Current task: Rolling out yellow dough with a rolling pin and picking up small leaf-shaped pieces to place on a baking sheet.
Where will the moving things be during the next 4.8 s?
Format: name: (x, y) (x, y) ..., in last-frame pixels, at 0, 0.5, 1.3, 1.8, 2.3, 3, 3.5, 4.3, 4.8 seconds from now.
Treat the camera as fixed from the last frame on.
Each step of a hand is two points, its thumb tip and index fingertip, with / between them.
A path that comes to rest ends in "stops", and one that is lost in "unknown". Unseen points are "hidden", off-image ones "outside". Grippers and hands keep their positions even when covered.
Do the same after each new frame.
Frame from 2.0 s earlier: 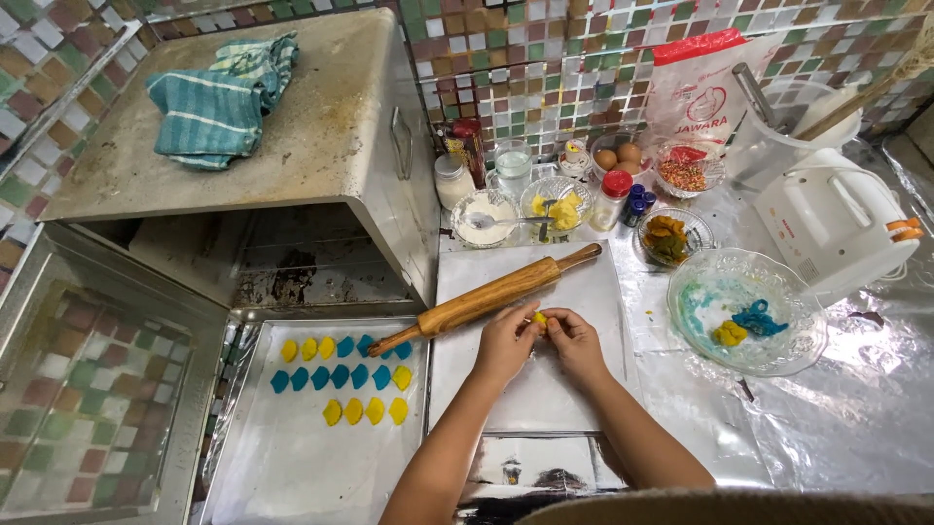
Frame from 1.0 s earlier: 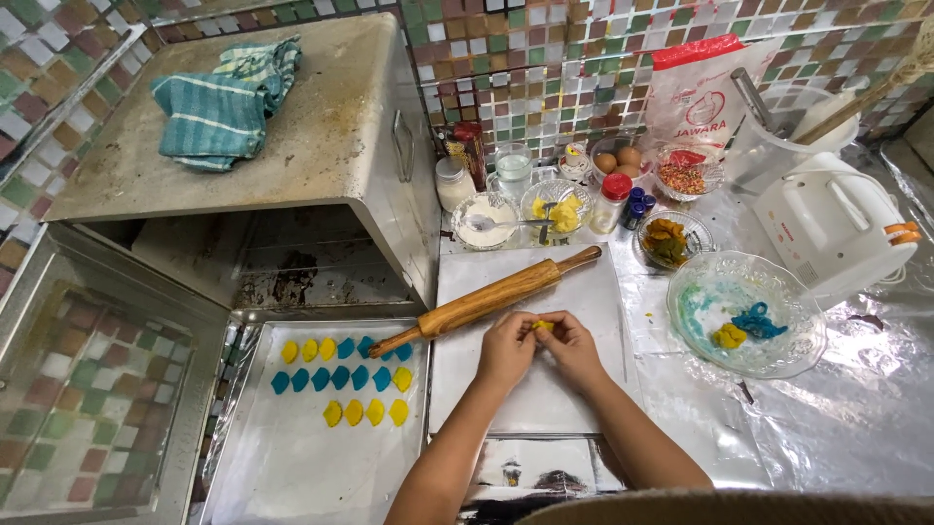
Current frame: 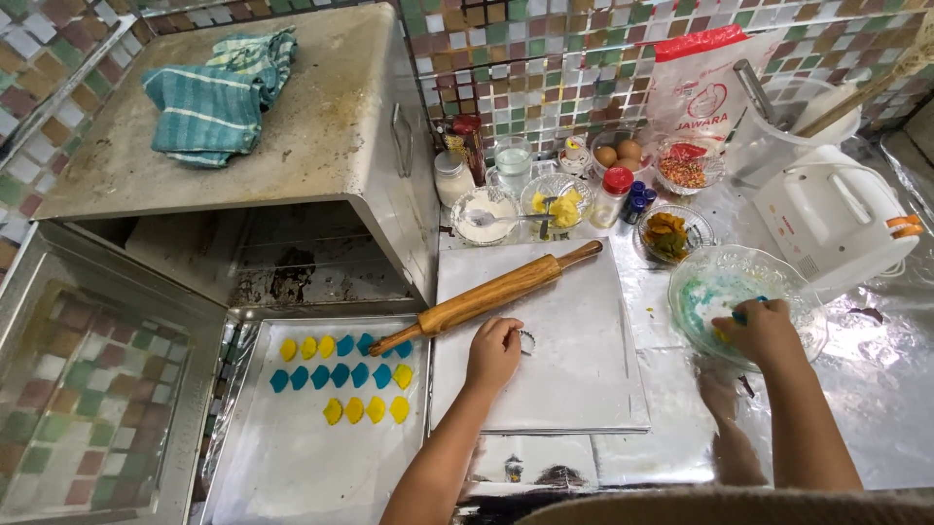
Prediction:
small yellow dough piece: (650, 311) (694, 321) (700, 313) stops
blue dough lump: (747, 309) (747, 309) (757, 310) (747, 305) (646, 313) (744, 315) (771, 299) (564, 321) (551, 320)
left hand: (515, 332)/(519, 326) (514, 332)/(517, 326) (513, 334)/(518, 329) (515, 334)/(518, 330) (516, 334)/(519, 329) (515, 333)/(518, 328) (516, 333)/(519, 328) (513, 334)/(518, 328) (553, 357)/(539, 322)
right hand: (715, 325)/(737, 313) (694, 317)/(692, 313) (706, 306)/(704, 299) (739, 308)/(752, 299) (661, 294)/(645, 299) (741, 325)/(750, 309) (767, 291)/(772, 282) (580, 309)/(567, 300) (557, 315)/(552, 304)

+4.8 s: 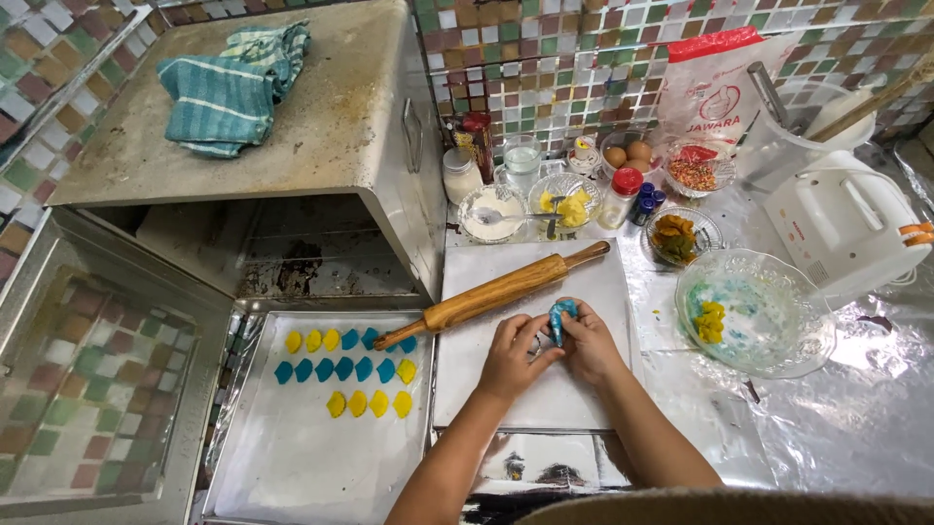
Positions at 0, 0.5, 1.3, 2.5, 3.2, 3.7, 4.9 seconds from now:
blue dough lump: (560, 316) (539, 320) (541, 321) (545, 325) (550, 319) (536, 322) (546, 330)
left hand: (559, 354)/(545, 319) (537, 332)/(532, 315) (542, 324)/(535, 316) (550, 333)/(542, 321) (537, 325)/(538, 312) (531, 327)/(525, 329) (550, 330)/(545, 319)
right hand: (563, 312)/(558, 302) (534, 339)/(534, 301) (549, 322)/(546, 316) (551, 324)/(550, 323) (546, 332)/(543, 308) (545, 329)/(532, 315) (549, 325)/(544, 322)

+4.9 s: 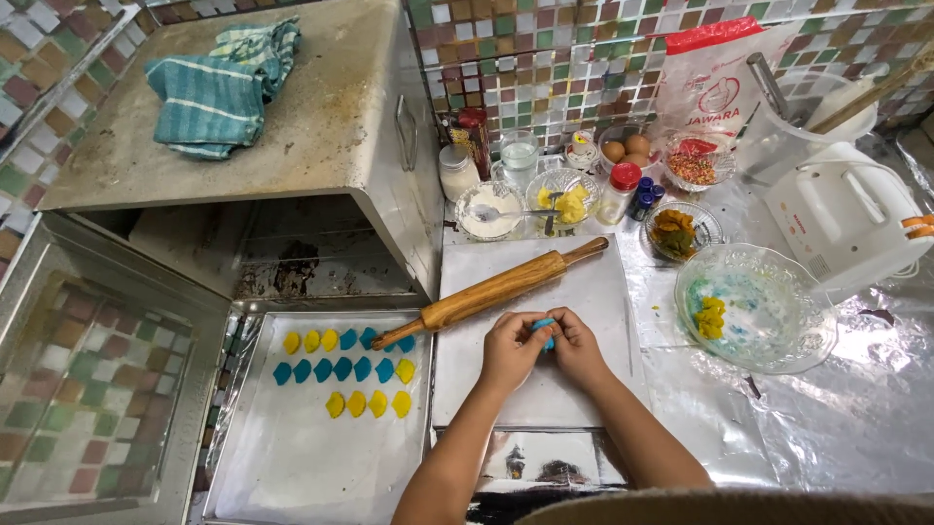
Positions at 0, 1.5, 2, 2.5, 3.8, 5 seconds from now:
left hand: (548, 329)/(544, 318) (534, 323)/(529, 322) (543, 335)/(532, 306) (532, 334)/(526, 320) (534, 335)/(529, 319) (532, 340)/(530, 337)

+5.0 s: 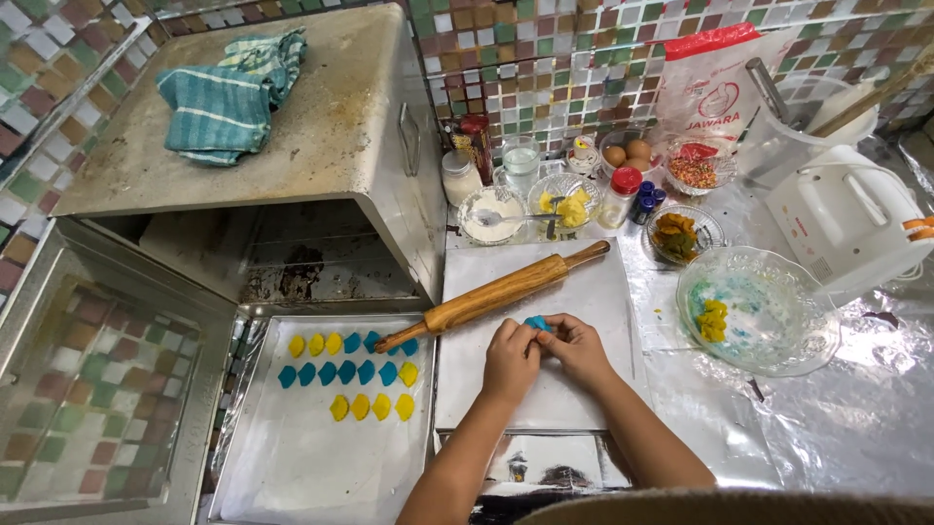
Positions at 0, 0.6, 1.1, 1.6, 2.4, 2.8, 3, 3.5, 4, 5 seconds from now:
left hand: (534, 341)/(532, 338) (555, 343)/(542, 319) (537, 335)/(523, 330) (547, 344)/(537, 312) (545, 347)/(531, 315) (531, 330)/(529, 322) (530, 330)/(533, 332) (547, 342)/(537, 316) (535, 330)/(534, 324) (506, 342)/(509, 340)
right hand: (542, 334)/(537, 325) (556, 321)/(551, 325) (533, 342)/(534, 317) (553, 327)/(545, 317) (548, 331)/(543, 327) (544, 337)/(539, 326) (544, 338)/(536, 330) (548, 328)/(544, 319) stops

